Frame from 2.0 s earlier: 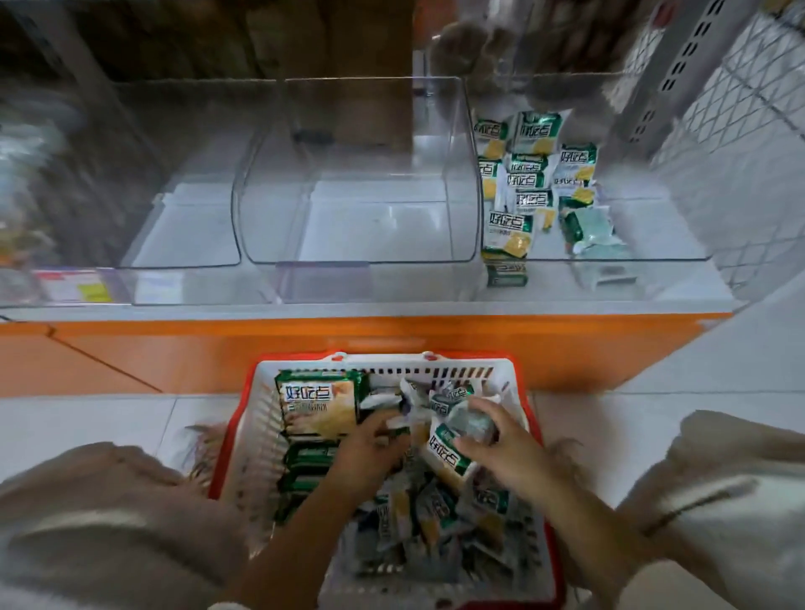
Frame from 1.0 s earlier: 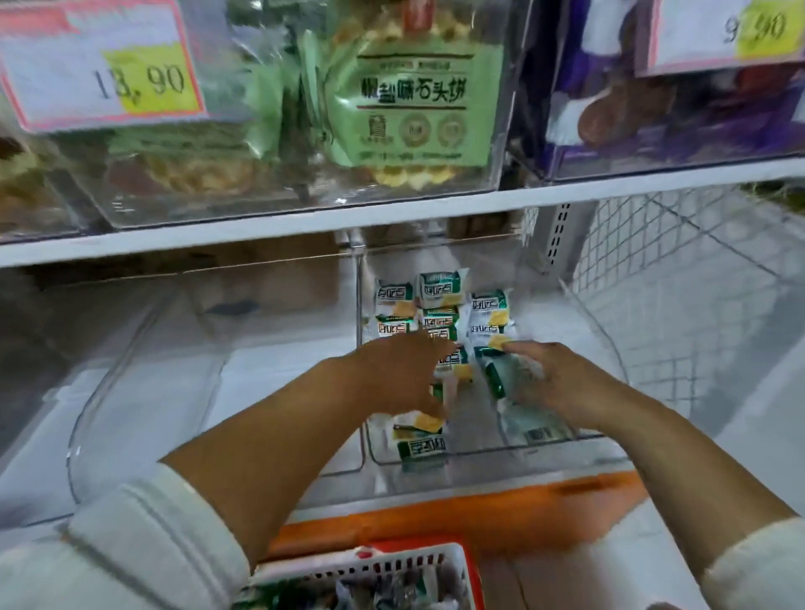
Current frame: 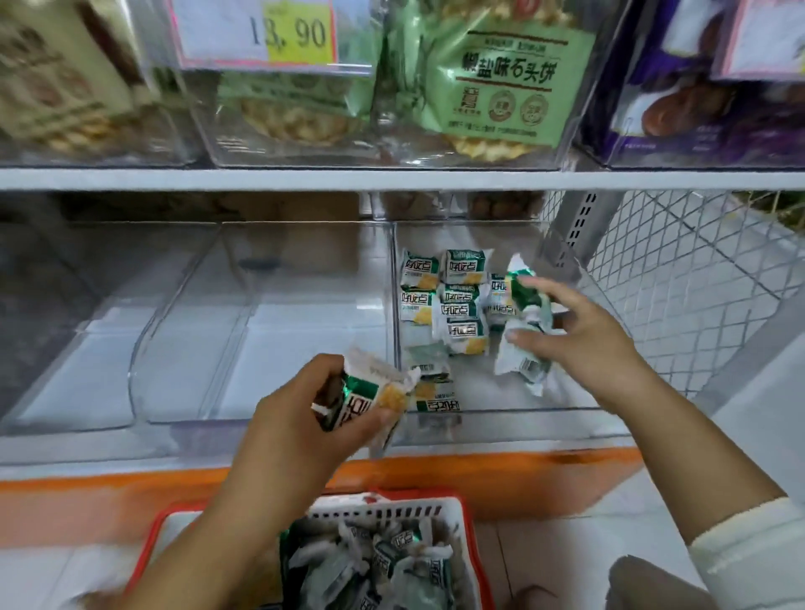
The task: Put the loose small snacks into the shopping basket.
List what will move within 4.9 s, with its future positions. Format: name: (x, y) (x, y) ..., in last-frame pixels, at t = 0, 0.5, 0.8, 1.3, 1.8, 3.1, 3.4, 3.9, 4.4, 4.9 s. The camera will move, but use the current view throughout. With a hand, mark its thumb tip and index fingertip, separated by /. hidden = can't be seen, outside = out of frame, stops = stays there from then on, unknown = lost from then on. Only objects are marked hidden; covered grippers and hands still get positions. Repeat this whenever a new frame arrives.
bunch of small green-white snack packets: (370, 392) (328, 588) (324, 582) hidden hidden hidden hidden hidden hidden hidden
bunch of small green-white snack packets: (527, 330) outside (393, 595) hidden hidden hidden hidden hidden hidden hidden
bunch of small green-white snack packets: (421, 270) (421, 270) (421, 270) (421, 270) (427, 269) (471, 293) (486, 261) (322, 553) outside outside
bunch of small green-white snack packets: (462, 327) (462, 327) (462, 327) (462, 327) (466, 335) (496, 355) (511, 319) (431, 584) outside outside
left hand: (393, 412)/(372, 386) (344, 604)/(319, 553) (321, 607)/(322, 563) (379, 329)/(394, 313) (439, 272)/(443, 224) (464, 308)/(458, 286) (489, 280)/(470, 258) (339, 607)/(326, 555) outside outside/(308, 581)
right hand: (502, 334)/(512, 278) outside/(386, 556) outside/(395, 539) (482, 343)/(478, 320) (450, 361)/(457, 313) (479, 365)/(480, 312) (487, 332)/(505, 291) (410, 575)/(436, 503) outside (429, 583)/(439, 545)

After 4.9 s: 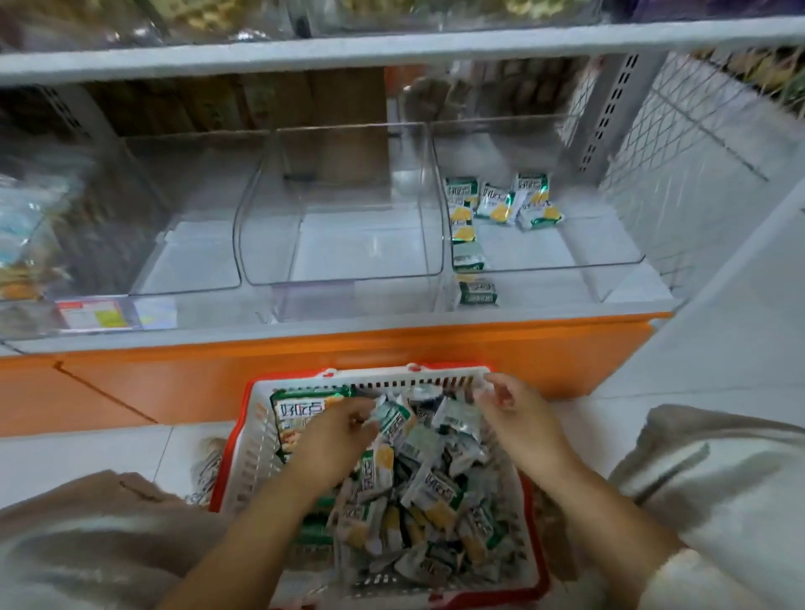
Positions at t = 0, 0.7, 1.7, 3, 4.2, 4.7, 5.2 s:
bunch of small green-white snack packets: (469, 264) (468, 261) (544, 223) (587, 186) (464, 409) hidden hidden
bunch of small green-white snack packets: (487, 201) (487, 201) (487, 201) (532, 148) (417, 390) hidden hidden
bunch of small green-white snack packets: (462, 224) (462, 224) (462, 224) (462, 224) (462, 224) (462, 224) (464, 277)
bunch of small green-white snack packets: (536, 201) (536, 201) (536, 201) (536, 201) (536, 201) (532, 198) (512, 209)
left hand: (377, 420)/(379, 403) (460, 211)/(451, 180) (485, 197)/(489, 153) (537, 164)/(522, 145) (424, 373)/(427, 346) (487, 240)/(506, 198) (467, 272)/(486, 259)
right hand: (474, 389)/(479, 372) (469, 280)/(463, 225) (535, 239)/(535, 196) (567, 210)/(586, 155) (480, 349)/(482, 328) (535, 209)/(544, 174) (499, 220)/(516, 178)

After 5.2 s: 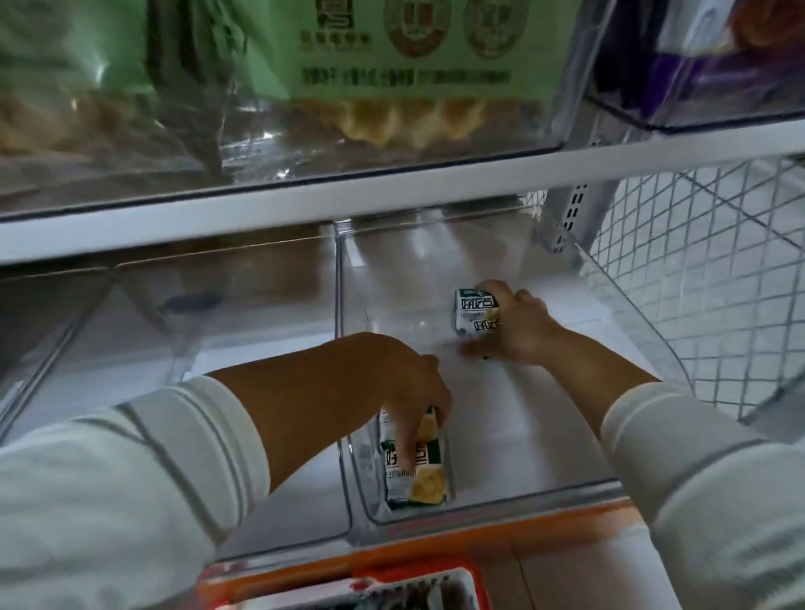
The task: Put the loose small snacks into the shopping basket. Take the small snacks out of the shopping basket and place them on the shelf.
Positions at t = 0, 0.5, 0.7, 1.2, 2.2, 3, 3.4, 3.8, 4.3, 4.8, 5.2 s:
bunch of small green-white snack packets: (413, 457) (419, 465) (415, 469) (433, 400) outside hidden hidden hidden hidden hidden hidden
bunch of small green-white snack packets: (477, 317) (504, 371) (512, 381) (540, 353) outside hidden hidden hidden hidden hidden hidden
small green-white snack packet: hidden hidden hidden hidden hidden outside outside outside outside outside (197, 377)
left hand: (413, 462)/(444, 418) (435, 477)/(471, 442) (434, 486)/(457, 446) (458, 421)/(438, 384) outside outside outside outside outside outside outside
right hand: (457, 350)/(475, 285) (477, 388)/(481, 332) (483, 393)/(491, 347) (498, 378)/(521, 326) outside outside outside outside outside outside (185, 383)/(213, 361)

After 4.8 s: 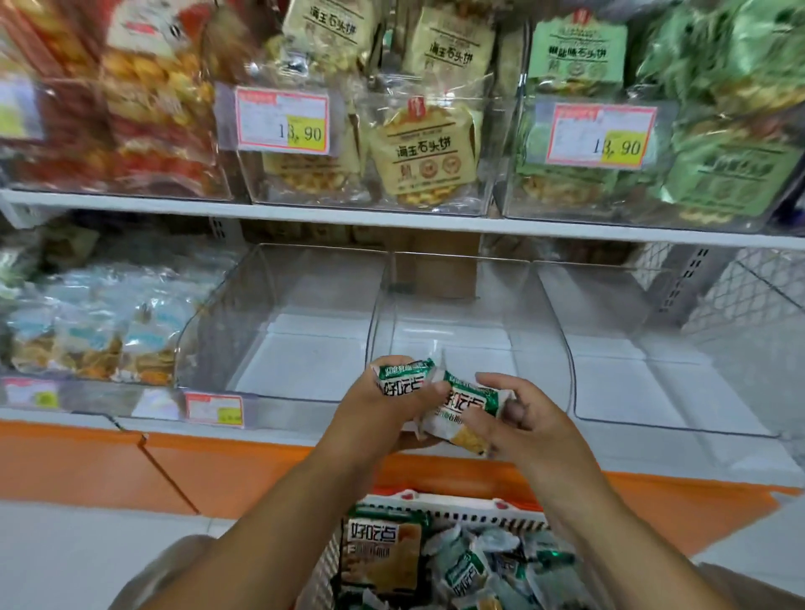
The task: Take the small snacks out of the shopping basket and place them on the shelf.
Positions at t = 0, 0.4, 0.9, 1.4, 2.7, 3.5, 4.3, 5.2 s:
small green-white snack packet: (464, 413) (428, 329) (416, 315) (414, 305) stops
small green-white snack packet: (407, 380) (340, 339) (346, 336) (388, 327) (414, 322) stops
small green-white snack packet: hidden hidden hidden hidden hidden (502, 593) (504, 494) (462, 440)
small green-white snack packet: hidden hidden hidden hidden hidden (449, 609) (445, 474) (400, 397)
left hand: (448, 390)/(430, 373) (354, 337)/(345, 322) (348, 334)/(350, 319) (382, 326)/(381, 311) (385, 434)/(385, 410) outside/(442, 581) (493, 471)/(468, 462) (413, 391)/(404, 380)
right hand: (462, 415)/(468, 389) (424, 330)/(438, 322) (413, 316)/(432, 309) (378, 320)/(376, 303) (507, 364)/(507, 350) (501, 601)/(514, 557) (482, 511)/(490, 468) (472, 460)/(474, 405)

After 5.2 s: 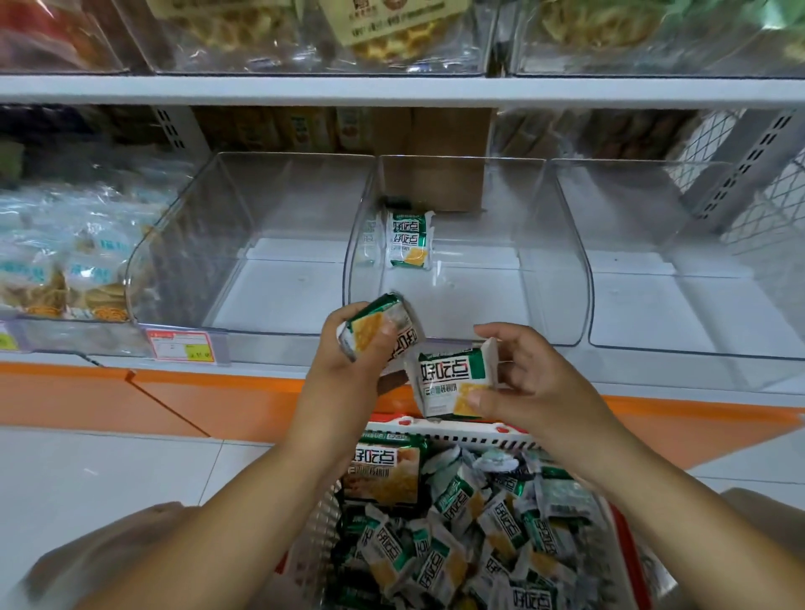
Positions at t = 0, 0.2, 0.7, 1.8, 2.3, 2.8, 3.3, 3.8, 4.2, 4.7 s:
small green-white snack packet: (453, 380) (467, 365) (439, 247) hidden (404, 248) stops
small green-white snack packet: (381, 331) (388, 343) (336, 269) (341, 252) (365, 262) (415, 275) (403, 268) stops
small green-white snack packet: hidden hidden hidden hidden hidden hidden hidden hidden (508, 569) (492, 527)
left hand: (395, 323)/(387, 311) (419, 343)/(397, 327) (340, 267)/(333, 254) (330, 253)/(342, 235) (348, 247)/(353, 222) (349, 291)/(349, 247) (344, 294)/(343, 250) (498, 591)/(487, 568) (523, 607)/(493, 588) (512, 561)/(472, 529)
right hand: (465, 400)/(469, 337) (476, 391)/(483, 331) (447, 260)/(456, 231) (360, 235)/(345, 211) (357, 251)/(364, 213) (413, 278)/(411, 260) (419, 243)/(437, 225) (542, 572)/(545, 537) (514, 568)/(533, 532) (512, 551)/(521, 511)

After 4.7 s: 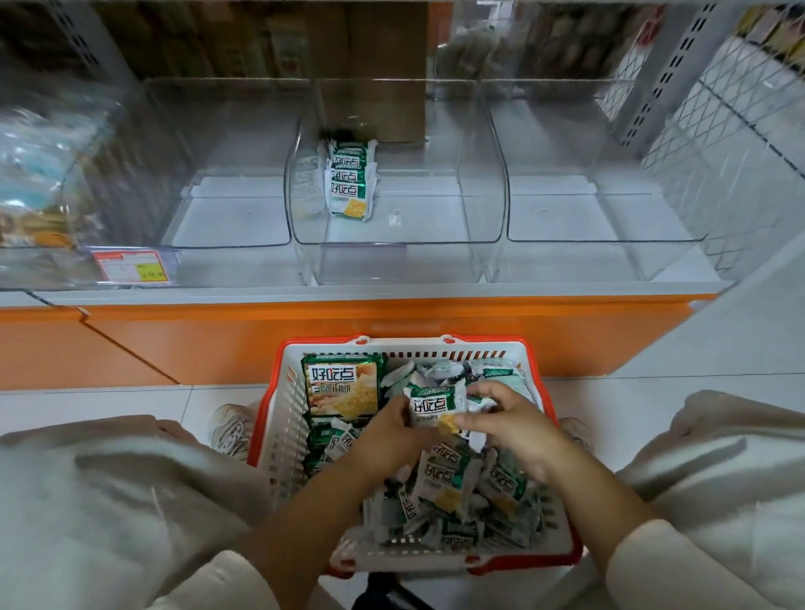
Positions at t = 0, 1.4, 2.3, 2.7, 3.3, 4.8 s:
small green-white snack packet: (475, 418) (375, 232) (348, 207) stops
small green-white snack packet: (435, 406) (318, 240) (234, 205) (259, 204) (368, 202) (345, 226)
left hand: (450, 426)/(420, 413) (351, 237)/(335, 223) (241, 200)/(227, 183) (262, 198)/(262, 192) (297, 206)/(270, 166) (417, 464)/(397, 415)
right hand: (448, 416)/(458, 389) (379, 242)/(383, 243) (346, 223)/(355, 192) (347, 211)/(358, 185) (363, 198)/(368, 189) (436, 441)/(447, 431)

